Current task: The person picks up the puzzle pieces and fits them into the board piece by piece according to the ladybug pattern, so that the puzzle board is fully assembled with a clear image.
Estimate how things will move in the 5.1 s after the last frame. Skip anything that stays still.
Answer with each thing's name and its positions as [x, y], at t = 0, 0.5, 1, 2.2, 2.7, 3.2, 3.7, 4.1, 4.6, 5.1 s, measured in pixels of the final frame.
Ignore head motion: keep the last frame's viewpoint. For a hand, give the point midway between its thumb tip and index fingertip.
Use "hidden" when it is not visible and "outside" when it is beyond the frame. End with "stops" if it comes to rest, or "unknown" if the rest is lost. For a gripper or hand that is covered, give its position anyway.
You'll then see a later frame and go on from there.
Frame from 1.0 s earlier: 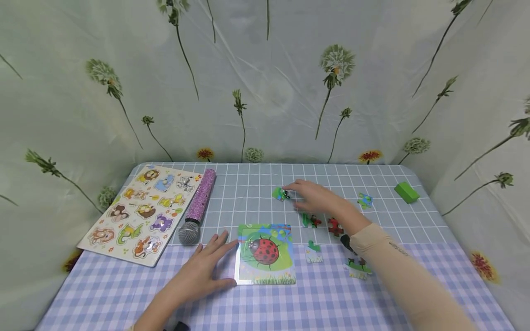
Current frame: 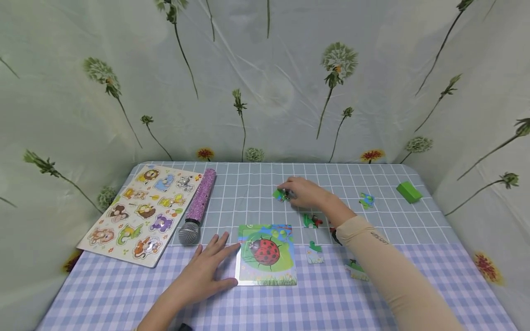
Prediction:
green jigsaw piece with ladybug eyes: [282, 194] [280, 197] [279, 198] [279, 200] [280, 203] [275, 216] [270, 226] [264, 236] [257, 239] [253, 238]
right hand: [282, 194] [280, 197] [279, 197] [279, 199] [280, 203] [275, 214] [271, 225] [266, 235] [259, 240] [254, 240]

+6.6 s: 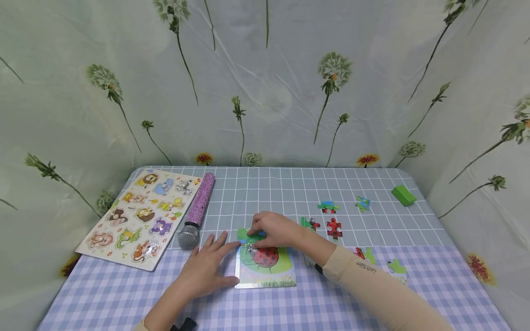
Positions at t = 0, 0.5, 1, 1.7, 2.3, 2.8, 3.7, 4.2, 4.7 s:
right hand: [247, 244] [247, 244] [247, 245] [257, 227] [284, 210] [303, 200] [320, 208] [324, 209] [325, 210]

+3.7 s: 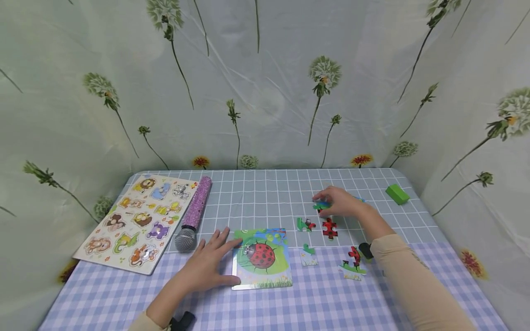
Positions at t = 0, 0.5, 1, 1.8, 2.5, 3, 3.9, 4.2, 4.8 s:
blue, green and red jigsaw piece: [321, 206] [323, 207] [323, 209] [323, 208] [322, 209] [319, 210] [290, 222] [282, 229] [272, 236]
right hand: [315, 208] [319, 210] [320, 210] [320, 211] [320, 212] [317, 212] [289, 225] [281, 230] [271, 239]

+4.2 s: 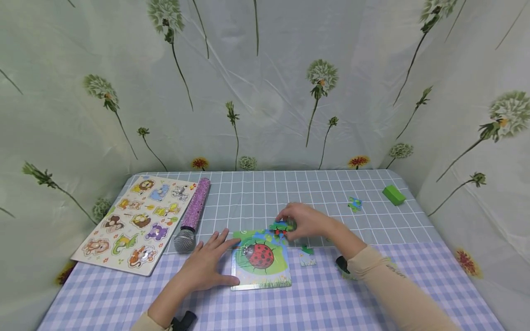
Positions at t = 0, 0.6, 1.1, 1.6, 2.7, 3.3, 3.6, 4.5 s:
blue, green and red jigsaw piece: [281, 229] [271, 236] [264, 240] [261, 240] stops
right hand: [280, 231] [270, 239] [261, 243] [258, 243] [257, 245] [257, 245] [256, 245] [299, 216]

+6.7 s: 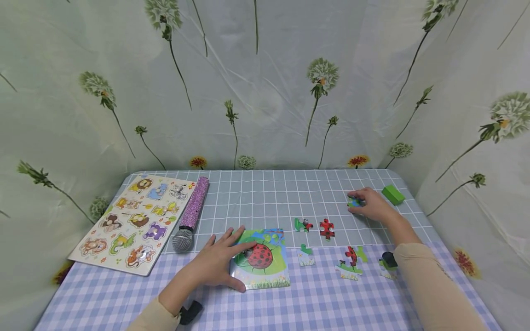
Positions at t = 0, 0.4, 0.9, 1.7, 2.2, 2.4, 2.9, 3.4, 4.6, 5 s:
light green and blue corner jigsaw piece: [354, 202] [355, 203] [356, 206] [355, 207] [351, 209] [348, 209] [334, 212] [321, 218] [294, 230] [283, 237]
right hand: [347, 203] [350, 203] [353, 206] [353, 208] [350, 209] [346, 210] [332, 212] [319, 218] [291, 232] [281, 238]

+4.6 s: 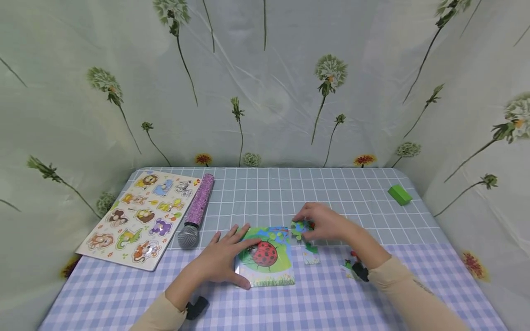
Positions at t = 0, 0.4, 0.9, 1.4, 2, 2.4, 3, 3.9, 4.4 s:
light green and blue corner jigsaw piece: [300, 229] [288, 235] [281, 238] stops
right hand: [296, 231] [287, 236] [280, 240] [275, 242] [275, 241] [275, 242] [275, 242] [274, 242] [287, 219]

